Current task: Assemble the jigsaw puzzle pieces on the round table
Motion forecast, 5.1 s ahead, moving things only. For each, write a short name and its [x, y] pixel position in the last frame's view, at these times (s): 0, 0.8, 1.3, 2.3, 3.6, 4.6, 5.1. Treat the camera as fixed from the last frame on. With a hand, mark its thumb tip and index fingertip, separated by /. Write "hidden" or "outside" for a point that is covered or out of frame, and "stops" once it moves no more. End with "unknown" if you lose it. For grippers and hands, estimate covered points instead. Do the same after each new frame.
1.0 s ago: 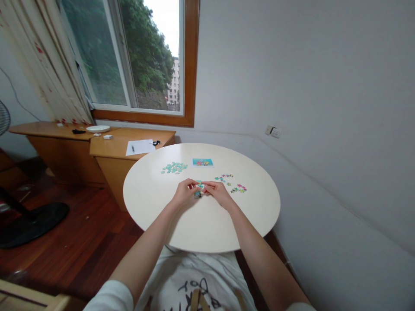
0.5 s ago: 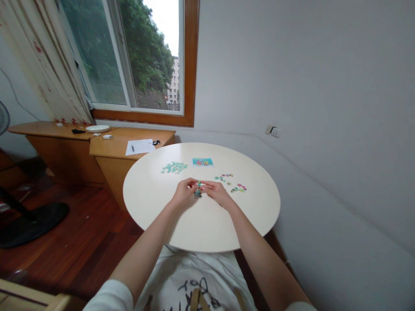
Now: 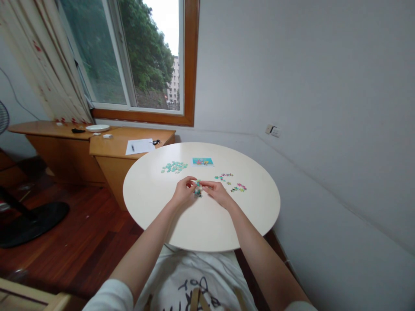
teal puzzle piece: [198, 184] [199, 184] [201, 184] [204, 190] [203, 195] stops
left hand: [197, 185]/[197, 181] [197, 188]/[198, 183] [196, 187]/[198, 183] [196, 191]/[198, 191] [197, 194]/[198, 192] stops
right hand: [202, 189]/[198, 183] [202, 188]/[199, 185] [204, 185]/[202, 185] [203, 189]/[202, 185] [202, 193]/[204, 194] stops

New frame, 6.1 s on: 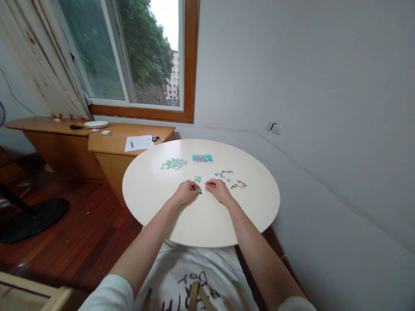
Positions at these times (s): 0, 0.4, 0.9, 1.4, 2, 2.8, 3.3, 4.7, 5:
left hand: [198, 191]/[199, 190] [198, 191]/[199, 189] [196, 191]/[198, 189] [194, 189]/[197, 188] [199, 191]/[199, 187] [198, 192]/[199, 183] [197, 192]/[192, 185] [198, 193]/[195, 185] [197, 193]/[196, 183]
right hand: [206, 187]/[205, 186] [206, 188]/[205, 186] [222, 181]/[218, 179] [219, 182]/[215, 180] stops

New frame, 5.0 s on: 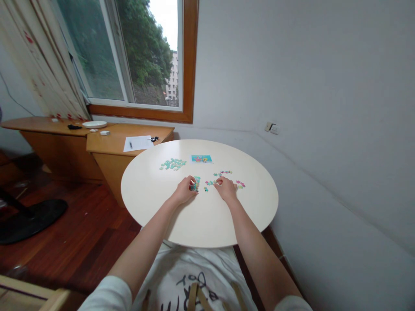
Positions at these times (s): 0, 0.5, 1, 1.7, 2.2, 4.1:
joined green and black puzzle section: [194, 187] [195, 185] [190, 180] [188, 177] [188, 177] [187, 184]
left hand: [196, 193]/[195, 183] [193, 191]/[195, 183] [194, 182]/[189, 178] [190, 178]/[186, 176] [190, 177]/[188, 175] [186, 186]/[186, 174]

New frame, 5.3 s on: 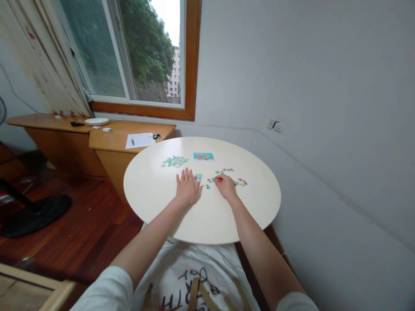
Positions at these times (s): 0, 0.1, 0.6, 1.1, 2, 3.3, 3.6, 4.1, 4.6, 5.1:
left hand: [199, 182]/[190, 171] [201, 181]/[194, 170] [200, 181]/[192, 170] [197, 179]/[193, 170] [193, 172]/[188, 181] [188, 178]/[180, 179] [188, 182]/[187, 181] [190, 185]/[189, 181] [187, 184]/[187, 185] [187, 184]/[188, 186]

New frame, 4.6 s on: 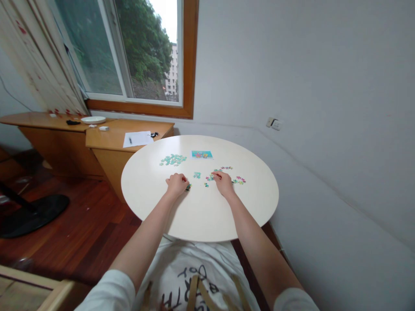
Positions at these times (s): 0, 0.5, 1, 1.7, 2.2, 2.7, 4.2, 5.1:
yellow-green puzzle piece: [213, 175] [213, 174] [214, 174] [213, 174] [212, 176] [210, 177] [213, 176] [203, 181]
right hand: [215, 176]/[210, 175] [216, 177]/[210, 175] [216, 177]/[211, 175] [215, 176]/[210, 174] [214, 177]/[210, 176] [210, 178]/[210, 178] [214, 177]/[209, 174] [204, 181]/[203, 180]

